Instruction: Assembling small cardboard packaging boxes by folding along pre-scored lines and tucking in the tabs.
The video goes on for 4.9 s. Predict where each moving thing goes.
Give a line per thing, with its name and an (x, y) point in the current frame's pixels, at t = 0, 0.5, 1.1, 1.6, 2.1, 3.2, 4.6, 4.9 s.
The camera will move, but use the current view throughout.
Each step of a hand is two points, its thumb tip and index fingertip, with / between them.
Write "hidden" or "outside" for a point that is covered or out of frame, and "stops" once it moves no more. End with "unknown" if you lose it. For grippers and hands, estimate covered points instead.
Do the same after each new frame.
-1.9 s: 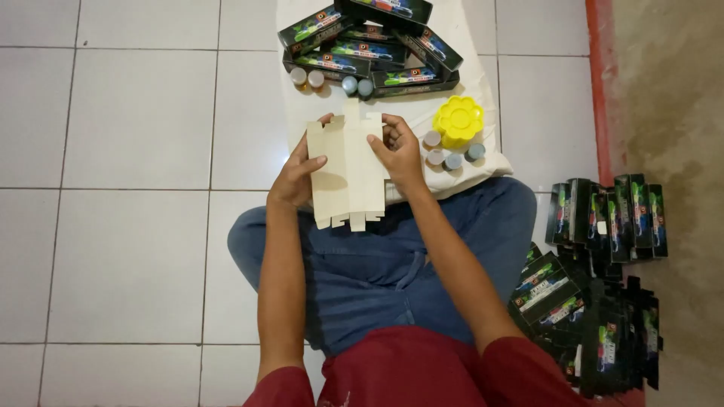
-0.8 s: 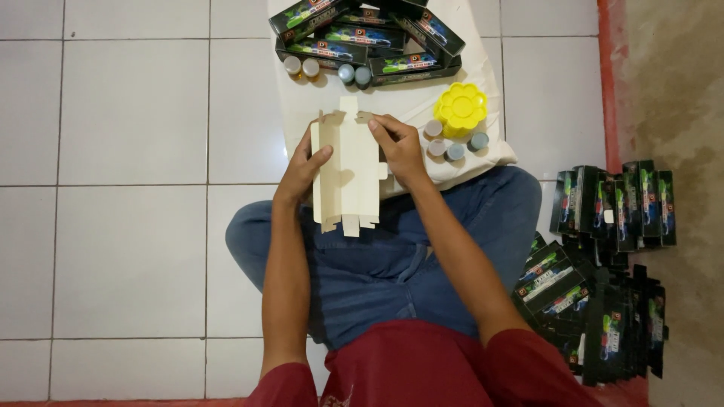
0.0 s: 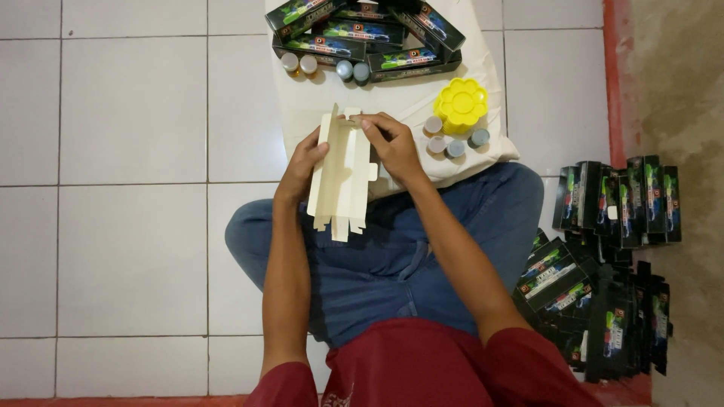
black printed cardboard box with cream interior: (340, 175) (339, 177) (336, 177) (356, 177) (346, 183) (318, 177) (313, 137) (318, 139)
left hand: (328, 145)/(335, 121) (331, 147)/(342, 136) (335, 154)/(346, 135) (324, 136)/(329, 109) (341, 130)/(351, 126) (334, 133)/(355, 139) (363, 149)/(361, 153) (351, 150)/(358, 149)
right hand: (362, 123)/(352, 119) (363, 126)/(352, 123) (356, 129)/(350, 120) (360, 129)/(353, 123) (364, 130)/(379, 113) (354, 139)/(359, 135) (364, 136)/(360, 138) (367, 137)/(363, 139)

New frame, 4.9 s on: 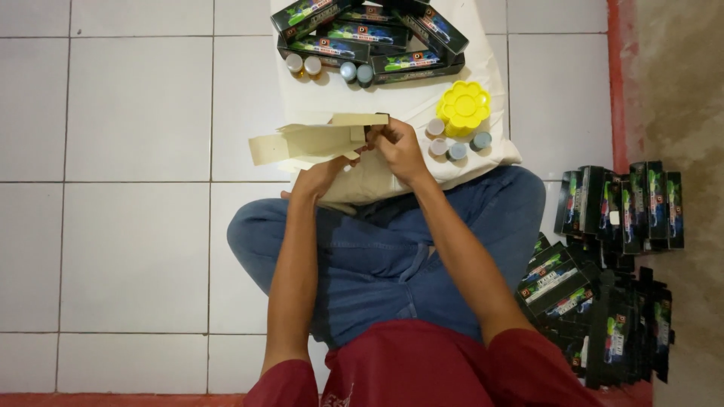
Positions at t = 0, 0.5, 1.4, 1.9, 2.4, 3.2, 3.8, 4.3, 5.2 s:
black printed cardboard box with cream interior: (322, 138) (320, 136) (318, 124) (318, 134) (329, 104) (363, 96) (326, 135) (358, 171) (354, 172)
left hand: (355, 149)/(362, 149) (351, 160)/(361, 161) (358, 147)/(360, 153) (349, 153)/(359, 157) (360, 153)/(358, 145) (363, 153)/(368, 140) (314, 129)/(288, 101) (346, 137)/(344, 119) (339, 128)/(342, 118)
right hand: (370, 137)/(367, 139) (369, 135)/(364, 138) (373, 132)/(368, 138) (372, 135)/(366, 140) (381, 125)/(381, 133) (378, 126)/(393, 127) (346, 146)/(354, 139) (363, 127)/(367, 118) (361, 128)/(358, 121)

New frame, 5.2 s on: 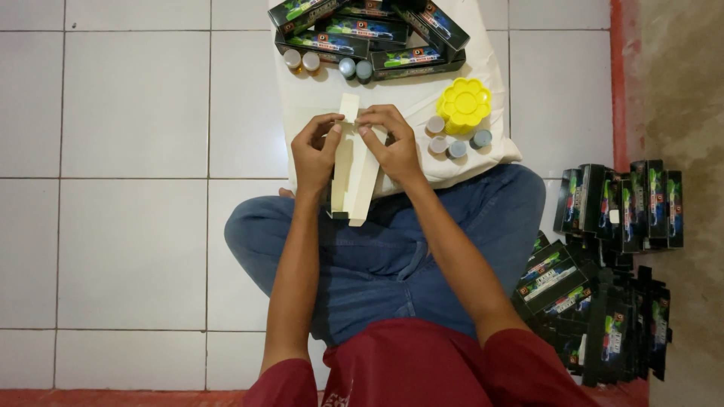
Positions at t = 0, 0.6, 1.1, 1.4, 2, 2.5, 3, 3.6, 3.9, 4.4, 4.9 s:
black printed cardboard box with cream interior: (353, 172) (356, 175) (354, 176) (352, 171) (357, 175) (358, 176) (361, 178) (356, 179) (356, 185) stops
left hand: (338, 128)/(341, 117) (344, 126)/(345, 122) (343, 129)/(347, 124) (339, 128)/(330, 103) (344, 133)/(347, 124) (336, 127)/(340, 126) (337, 130)/(338, 132) (337, 128)/(339, 131) (341, 131)/(347, 135) (348, 136)/(346, 138) (343, 135)/(341, 137)
right hand: (360, 128)/(358, 120) (362, 130)/(358, 123) (357, 133)/(355, 126) (356, 131)/(352, 121) (358, 132)/(354, 123) (356, 133)/(359, 123) (355, 132)/(358, 124) (356, 132)/(359, 124) (354, 136)/(351, 129) (352, 140)/(351, 134) (351, 141)/(350, 135)

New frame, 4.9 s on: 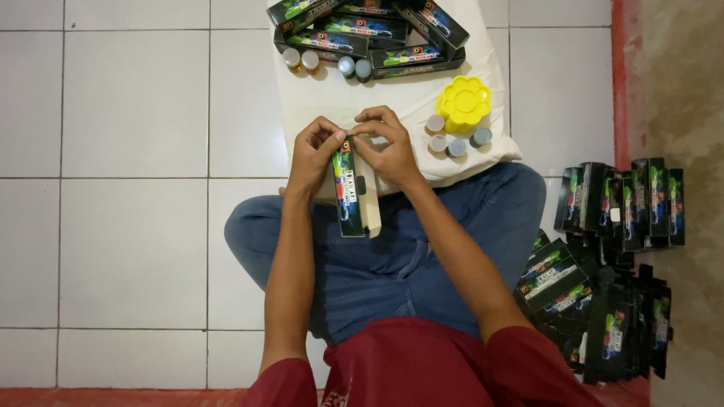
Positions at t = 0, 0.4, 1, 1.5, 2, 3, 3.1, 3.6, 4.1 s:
black printed cardboard box with cream interior: (353, 188) (350, 187) (352, 190) (347, 189) (342, 139) (350, 119) (349, 120) (343, 123) (345, 130)
left hand: (343, 133)/(341, 135) (344, 132)/(342, 136) (347, 133)/(342, 139) (342, 134)/(340, 138) (284, 125)/(288, 114) (292, 125)/(294, 111) (294, 122)/(292, 113) (295, 121)/(282, 110) (300, 131)/(291, 111)
right hand: (351, 140)/(350, 133) (351, 142)/(348, 135) (351, 140)/(350, 135) (350, 142)/(350, 135) (404, 109)/(376, 102) (414, 104)/(395, 116) (408, 106)/(393, 112) (400, 109)/(387, 105) (386, 114)/(386, 109)

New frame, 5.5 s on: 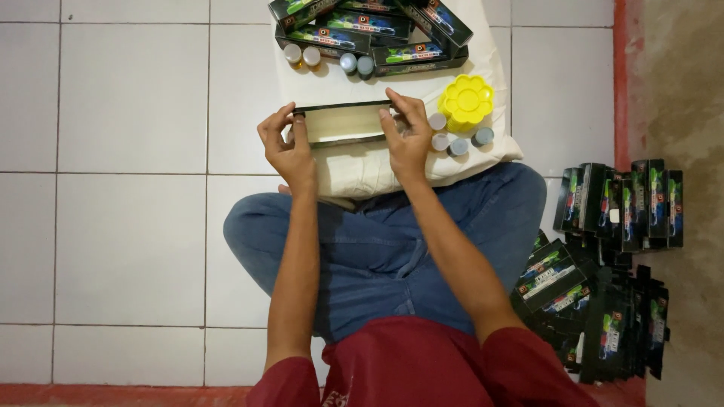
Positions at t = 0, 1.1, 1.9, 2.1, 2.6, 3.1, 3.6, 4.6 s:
left hand: (302, 119)/(294, 106) (303, 119)/(297, 106) (307, 119)/(300, 105) (306, 122)/(302, 106) (308, 117)/(306, 106) (310, 118)/(305, 110) (314, 126)/(308, 115) (315, 124)/(311, 108)

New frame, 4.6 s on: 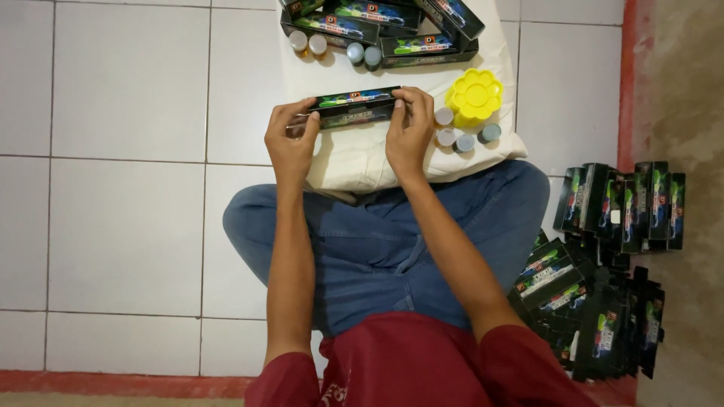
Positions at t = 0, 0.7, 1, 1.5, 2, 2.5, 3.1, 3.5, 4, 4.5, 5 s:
left hand: (318, 116)/(314, 99) (324, 120)/(320, 110) (333, 127)/(320, 111) (327, 118)/(318, 106) (318, 118)/(317, 103) (316, 117)/(307, 103) (316, 118)/(316, 111) (315, 119)/(314, 111) (315, 116)/(303, 105) (305, 116)/(300, 98) (297, 114)/(298, 121)
right hand: (400, 100)/(392, 93) (395, 100)/(396, 96) (391, 100)/(396, 96) (389, 104)/(388, 96) (393, 109)/(392, 99) (391, 107)/(393, 94) (391, 109)/(393, 96) (390, 110)/(394, 98) (398, 116)/(415, 94) (395, 121)/(417, 92) (395, 116)/(403, 96)

